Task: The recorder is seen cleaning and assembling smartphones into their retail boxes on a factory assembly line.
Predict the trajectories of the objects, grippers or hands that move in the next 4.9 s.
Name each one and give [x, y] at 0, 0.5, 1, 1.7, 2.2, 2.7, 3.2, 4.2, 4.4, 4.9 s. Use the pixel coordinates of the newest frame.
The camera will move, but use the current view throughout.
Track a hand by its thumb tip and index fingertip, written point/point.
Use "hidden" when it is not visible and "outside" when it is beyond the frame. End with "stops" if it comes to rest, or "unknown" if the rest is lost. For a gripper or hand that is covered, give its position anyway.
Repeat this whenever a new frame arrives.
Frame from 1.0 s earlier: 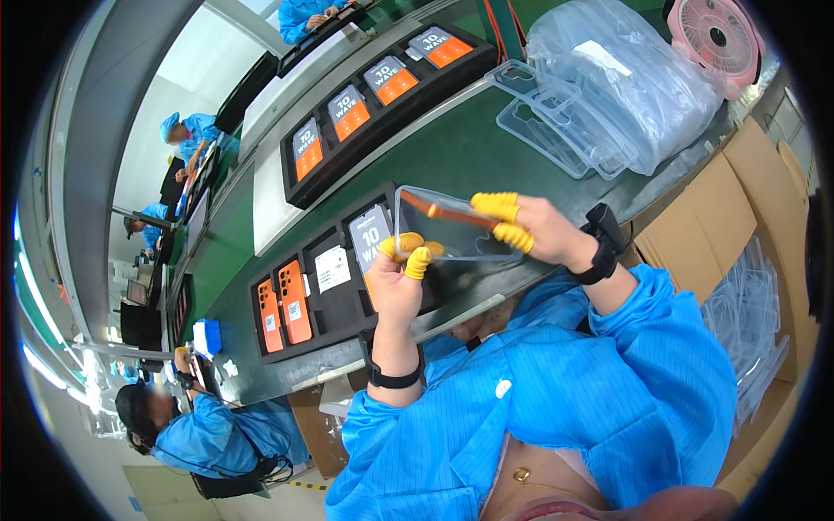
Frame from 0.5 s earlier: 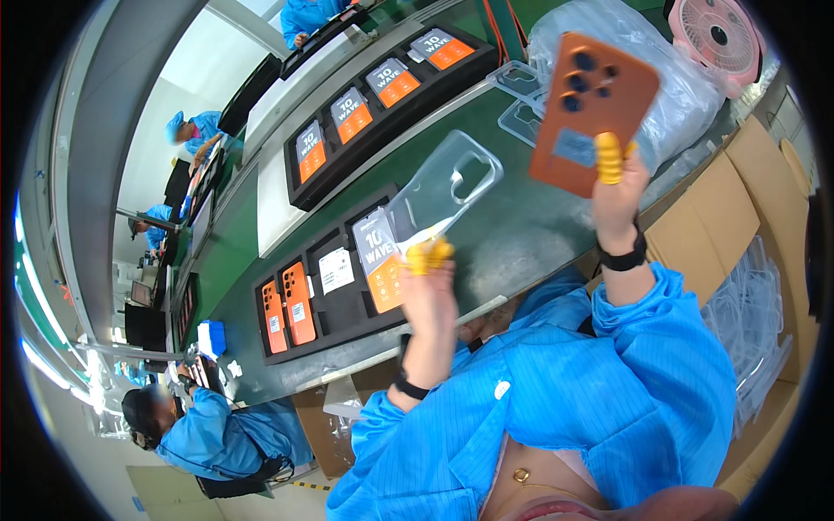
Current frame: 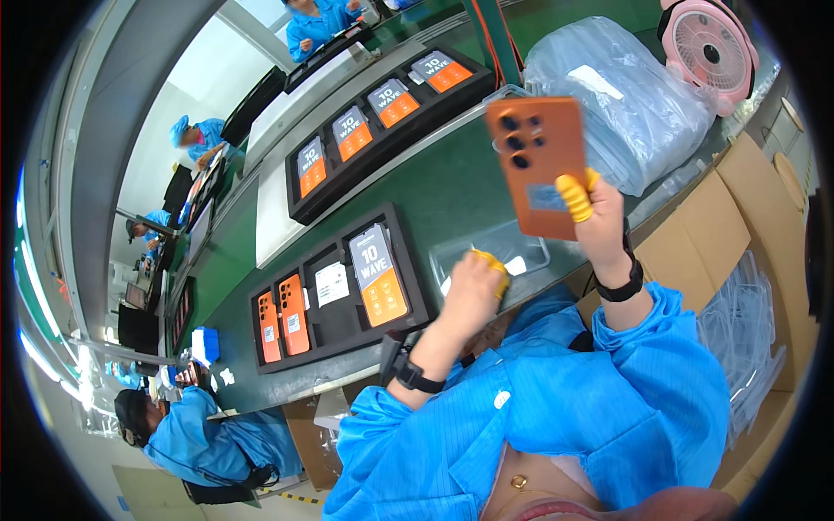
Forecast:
orange smartphone: [542, 167] [467, 222] [488, 270] [463, 274] [455, 283] [455, 274] [450, 262] [419, 269] [412, 271] [321, 306]
clear phone case: [489, 257] [490, 280] [486, 261] [463, 278] [455, 283] [455, 274] [450, 262] [419, 269] [412, 271] [321, 306]
left hand: [498, 285]/[498, 271] [487, 318]/[449, 267] [455, 308]/[432, 255] [448, 325]/[385, 262] [435, 307]/[414, 299] [440, 301]/[414, 298] [470, 320]/[460, 293] [437, 326]/[431, 313] [433, 323]/[429, 315] [314, 328]/[320, 339]
right hand: [562, 181]/[559, 170] [495, 235]/[495, 209] [509, 272]/[491, 259] [485, 304]/[460, 228] [463, 311]/[455, 237] [448, 289]/[436, 245] [449, 285]/[449, 260] [412, 289]/[416, 275] [412, 286]/[418, 269] [528, 162]/[524, 148]

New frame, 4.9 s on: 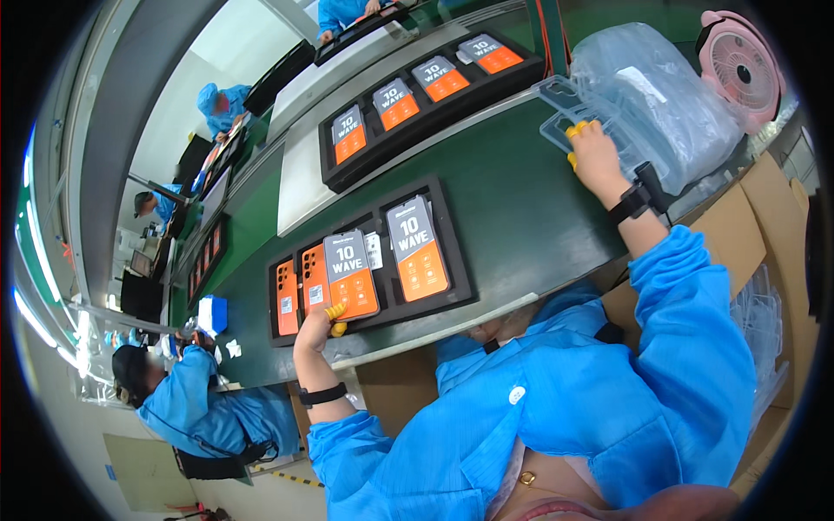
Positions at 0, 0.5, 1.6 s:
orange smartphone: [349, 275] [363, 262] [362, 264]
clear phone case: [349, 275] [363, 262] [362, 264]
clear phone case: [581, 148] [587, 148] [531, 243]
left hand: [341, 298]/[345, 309] [359, 299]/[339, 304] [315, 281]/[299, 285]
right hand: [574, 152]/[572, 138] [588, 118]/[587, 109] [545, 217]/[538, 213]

